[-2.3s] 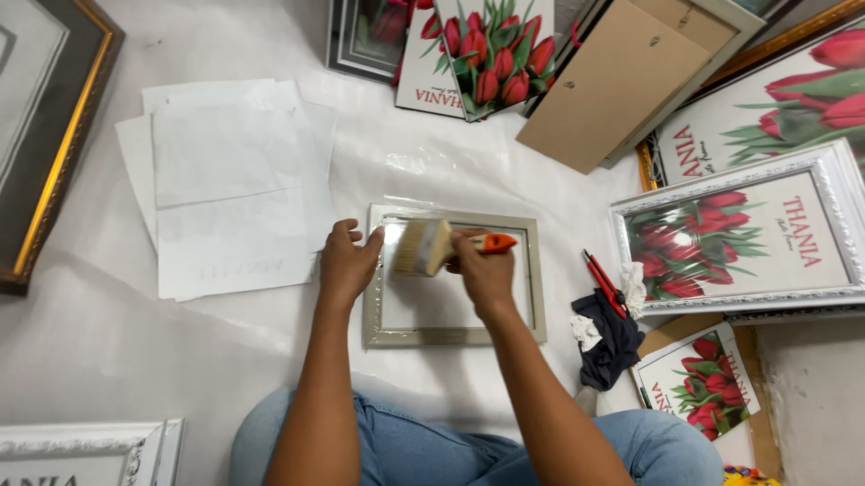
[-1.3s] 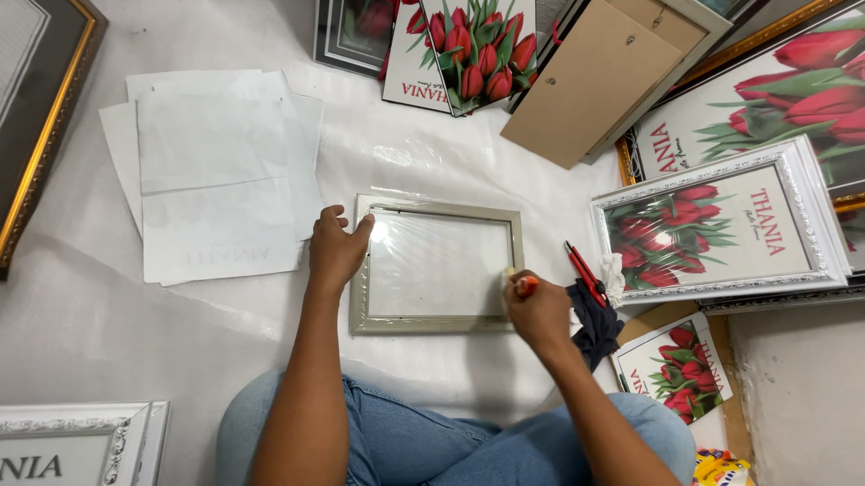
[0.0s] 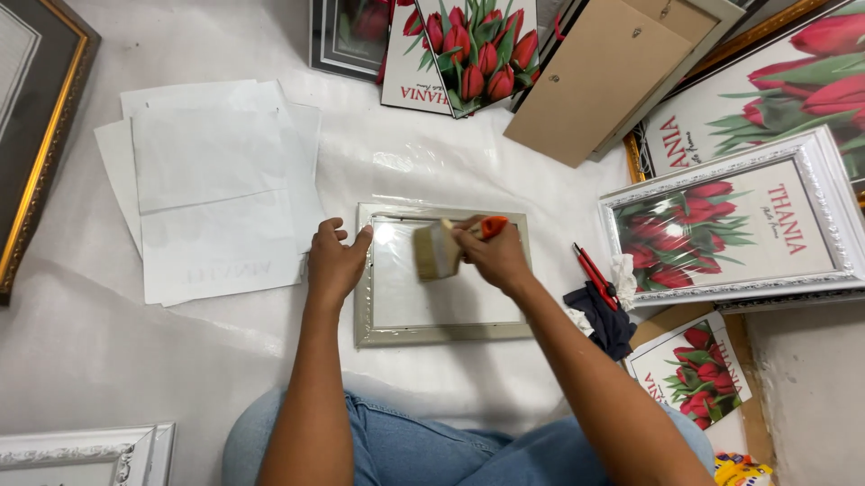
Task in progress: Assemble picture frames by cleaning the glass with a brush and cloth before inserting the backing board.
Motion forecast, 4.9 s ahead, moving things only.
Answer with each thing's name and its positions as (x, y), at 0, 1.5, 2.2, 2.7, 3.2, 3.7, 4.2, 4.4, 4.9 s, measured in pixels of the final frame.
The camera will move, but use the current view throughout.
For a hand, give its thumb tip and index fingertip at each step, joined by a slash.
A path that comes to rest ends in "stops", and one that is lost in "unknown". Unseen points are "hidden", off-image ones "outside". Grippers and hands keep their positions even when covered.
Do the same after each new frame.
wide paintbrush with orange-tipped wooden handle: (451, 244) (582, 360) stops
small crumpled white cloth: (623, 279) (623, 279) (674, 275) (505, 258) (487, 262) (499, 254) (500, 269) (498, 269) (490, 274)
left hand: (371, 232)/(340, 226) (375, 240)/(340, 234) (375, 244)/(341, 236) (505, 274)/(474, 241) (479, 262)/(478, 261) (468, 249)/(455, 246) (496, 271)/(491, 266) (489, 260)/(490, 263) (485, 252)/(482, 256)
right hand: (456, 232)/(459, 228) (613, 343)/(633, 344) (688, 283)/(697, 275) (524, 264)/(530, 251) (514, 251)/(503, 250) (517, 251)/(512, 261) (506, 261)/(508, 265) (509, 255)/(502, 258) (500, 268)/(493, 274)

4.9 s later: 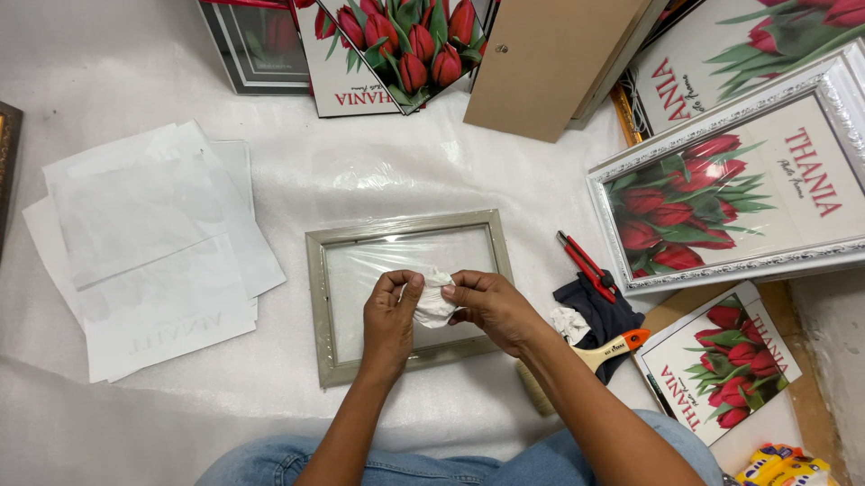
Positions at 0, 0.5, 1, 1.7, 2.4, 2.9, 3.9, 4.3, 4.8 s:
small crumpled white cloth: (434, 298) (439, 305) (440, 289) (432, 296) (407, 305) (424, 304) (490, 244) (342, 256) (481, 229)
left hand: (421, 276)/(422, 278) (441, 295)/(439, 274) (425, 284)/(433, 293) (439, 293)/(436, 296) (338, 288)/(318, 277) (326, 292)/(311, 276) (324, 295)/(313, 275) (321, 298)/(312, 279) (329, 295)/(315, 278)
right hand: (443, 290)/(439, 296) (445, 285)/(441, 300) (440, 298)/(440, 295) (444, 310)/(443, 288) (412, 320)/(415, 318) (434, 320)/(440, 316) (492, 254)/(496, 252) (346, 264)/(348, 261) (482, 245)/(484, 242)

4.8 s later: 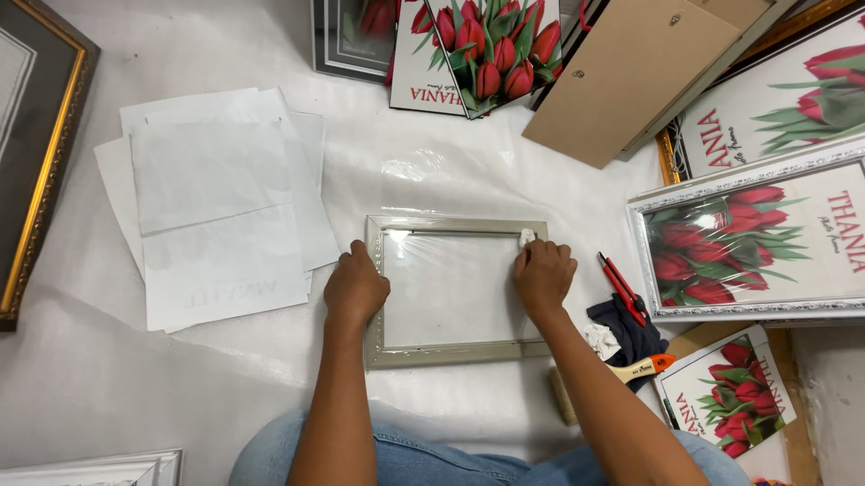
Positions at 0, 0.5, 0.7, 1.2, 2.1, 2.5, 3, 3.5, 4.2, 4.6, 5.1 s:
wide paintbrush with orange-tipped wooden handle: (616, 375) (616, 375) (616, 375) (616, 375) (616, 375) (616, 375) (616, 375) (616, 375) (616, 375) (616, 375) (597, 383)
small crumpled white cloth: (526, 239) (494, 276) (482, 291) hidden hidden (521, 277) (522, 260) (524, 244) (427, 312) (585, 311) (586, 305)
right hand: (522, 254)/(524, 252) (403, 297)/(404, 291) (486, 308)/(489, 306) (396, 329)/(400, 328) (383, 333)/(388, 329) (523, 287)/(525, 286) (392, 288)/(392, 279) (521, 254)/(521, 251) (443, 317)/(440, 315) (609, 329)/(602, 311) (623, 386)/(619, 369)

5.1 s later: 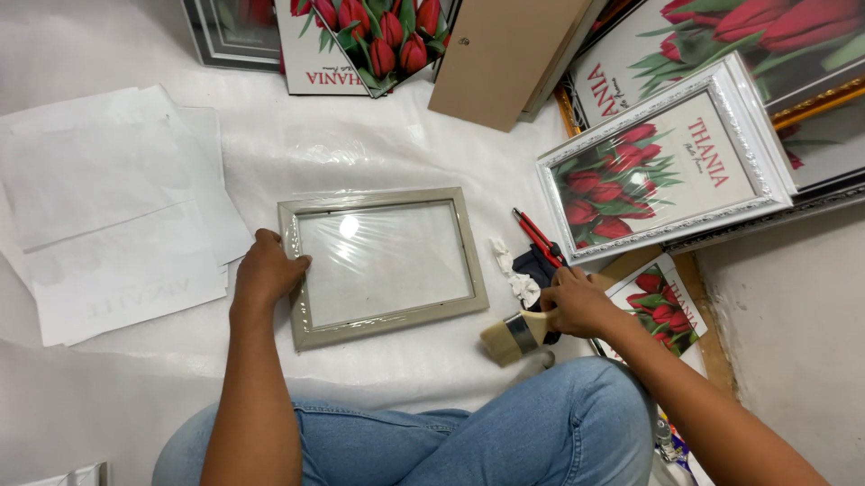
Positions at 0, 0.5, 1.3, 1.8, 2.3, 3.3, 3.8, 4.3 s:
wide paintbrush with orange-tipped wooden handle: (530, 328) (474, 322) (417, 267) (503, 220) (492, 218) (387, 265) (419, 239) (363, 275)
left hand: (305, 263)/(278, 247) (308, 261)/(277, 246) (320, 265)/(287, 249) (323, 259)/(288, 246) (324, 260)/(289, 247) (321, 262)/(286, 250) (316, 261)/(282, 247) (309, 271)/(283, 250)
right hand: (553, 327)/(549, 313) (535, 327)/(514, 331) (425, 283)/(420, 274) (487, 238)/(487, 242) (495, 227)/(494, 229) (389, 276)/(389, 275) (428, 244)/(427, 243) (384, 279)/(380, 271)

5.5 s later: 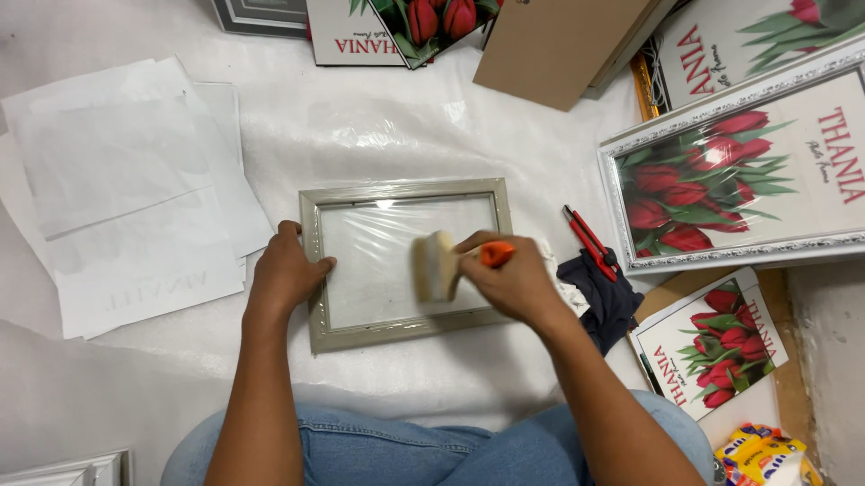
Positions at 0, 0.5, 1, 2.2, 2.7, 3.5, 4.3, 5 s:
wide paintbrush with orange-tipped wooden handle: (450, 263) (426, 275) (508, 231) (469, 207) (405, 291) (548, 180) stops
THANIA tulip print insert sheet with plain grey back: (427, 22) (427, 22) (427, 22) (427, 22) (427, 22) (427, 22) outside outside
left hand: (327, 266)/(297, 237) (327, 266)/(295, 238) (330, 264)/(297, 237) (316, 234)/(298, 233) (325, 240)/(298, 233) (328, 240)/(299, 231) (363, 219)/(326, 168) (367, 206)/(321, 163)
right hand: (467, 267)/(460, 256) (451, 276)/(442, 265) (491, 244)/(496, 235) (481, 202)/(479, 196) (430, 303)/(421, 287) (551, 237)/(539, 199) (433, 1)/outside outside

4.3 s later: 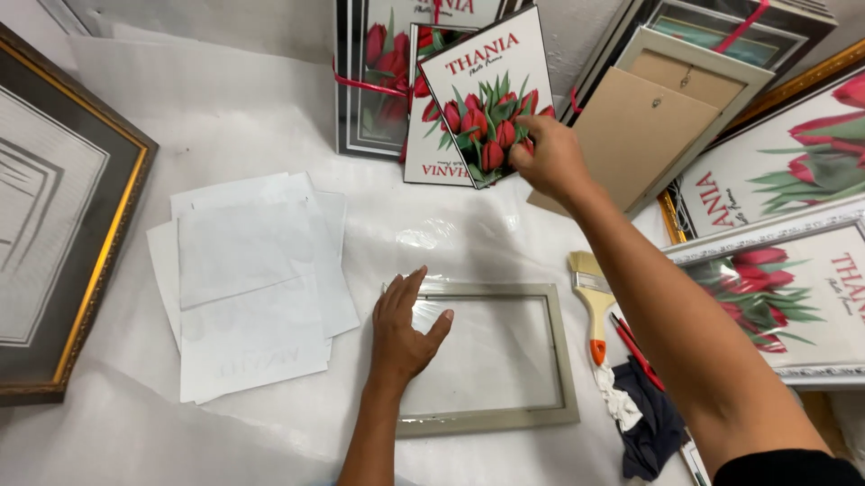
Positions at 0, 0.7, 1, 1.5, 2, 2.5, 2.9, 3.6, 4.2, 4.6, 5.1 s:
THANIA tulip print insert sheet with plain grey back: (488, 94) (509, 89) (523, 73) (495, 295) (532, 325) (514, 344) (509, 350) (514, 352) (509, 353) stops
left hand: (453, 314)/(425, 269) (447, 302)/(411, 262) (441, 300)/(409, 268) (357, 304)/(436, 285) (416, 325)/(410, 303) (424, 329)/(414, 317) (409, 332)/(398, 327) (410, 343)/(404, 339) (409, 348)/(384, 333) stops
right hand: (518, 151)/(519, 123) (537, 58)/(550, 52) (567, 41)/(570, 35) (491, 360)/(487, 356) (605, 305)/(580, 316) (556, 337)/(555, 322) (548, 344)/(552, 327) (548, 349)/(559, 326) (554, 356)/(565, 337) stops

